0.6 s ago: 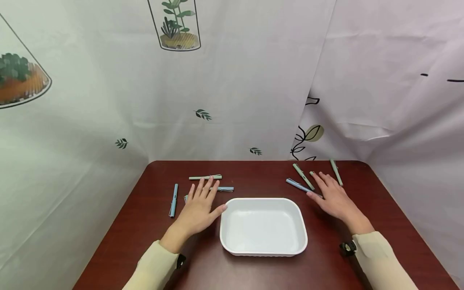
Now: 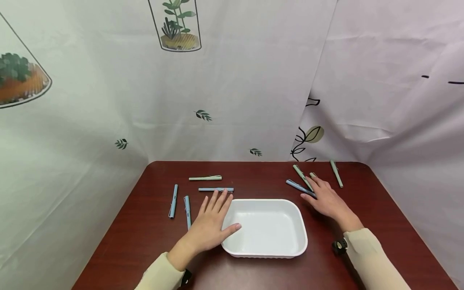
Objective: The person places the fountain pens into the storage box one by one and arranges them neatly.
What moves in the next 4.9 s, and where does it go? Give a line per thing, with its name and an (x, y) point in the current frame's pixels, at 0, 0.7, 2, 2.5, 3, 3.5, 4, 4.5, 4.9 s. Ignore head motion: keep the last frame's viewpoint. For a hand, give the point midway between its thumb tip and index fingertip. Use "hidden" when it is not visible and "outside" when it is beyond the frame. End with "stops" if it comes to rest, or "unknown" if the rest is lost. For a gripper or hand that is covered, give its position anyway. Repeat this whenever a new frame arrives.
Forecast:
light blue fountain pen: (302, 189) (302, 189) (303, 189) (303, 188) (303, 192) (299, 198) (290, 205) (283, 211) (278, 215)
left hand: (233, 212) (238, 222) (236, 226) stops
right hand: (303, 187) (295, 187) (303, 191) (303, 192) (299, 192) (294, 198) (286, 204) (278, 211) (273, 213)

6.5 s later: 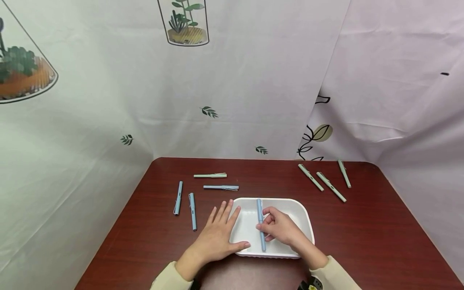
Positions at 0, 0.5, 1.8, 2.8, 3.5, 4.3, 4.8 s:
light blue fountain pen: (262, 226) (257, 227) (243, 230) stops
right hand: (256, 224) (251, 228) (238, 232) (242, 231) (265, 219) (285, 194) (295, 183)

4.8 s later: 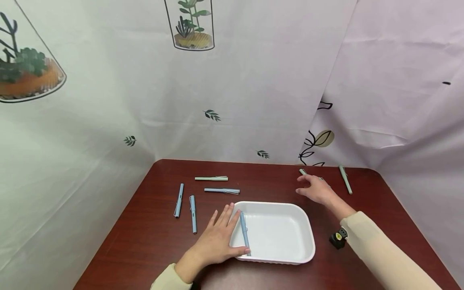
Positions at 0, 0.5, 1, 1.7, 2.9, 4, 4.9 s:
pale green fountain pen: (310, 180) (310, 180) (310, 180) (311, 181) (312, 184) (311, 193) (308, 206)
right hand: (296, 187) (302, 179) (306, 177) (307, 178) (313, 185) (308, 190) (305, 202)

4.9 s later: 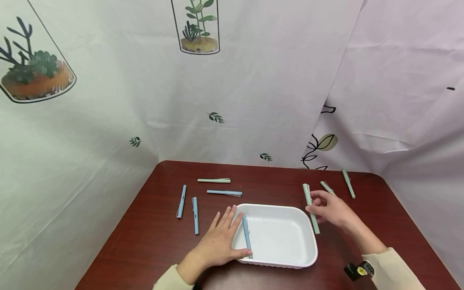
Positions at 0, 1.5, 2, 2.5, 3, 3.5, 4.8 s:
pale green fountain pen: (311, 209) (297, 225) (289, 230) (283, 231) (276, 233) (269, 234) (256, 236)
right hand: (307, 204) (292, 221) (283, 226) (277, 227) (270, 229) (263, 231) (251, 235)

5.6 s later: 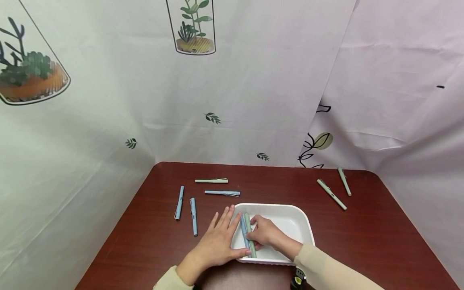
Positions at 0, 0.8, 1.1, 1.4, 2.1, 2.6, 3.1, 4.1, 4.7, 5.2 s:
right hand: (245, 235) (246, 236) (249, 237) (256, 233) (279, 210) (299, 196) (310, 191) (325, 186) (326, 192) (327, 194)

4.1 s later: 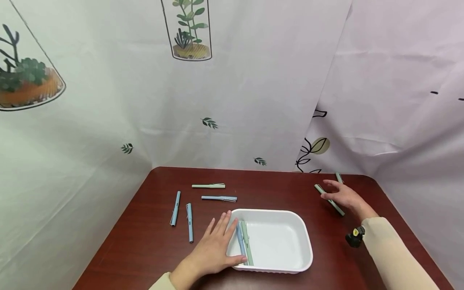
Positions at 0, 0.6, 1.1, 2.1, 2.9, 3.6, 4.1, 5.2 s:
pale green fountain pen: (330, 200) (330, 200) (329, 201) (329, 205) (302, 210) (289, 223) (280, 232) (264, 240)
right hand: (322, 191) (323, 196) (324, 198) (322, 206) (295, 206) (282, 217) (274, 225) (259, 235)

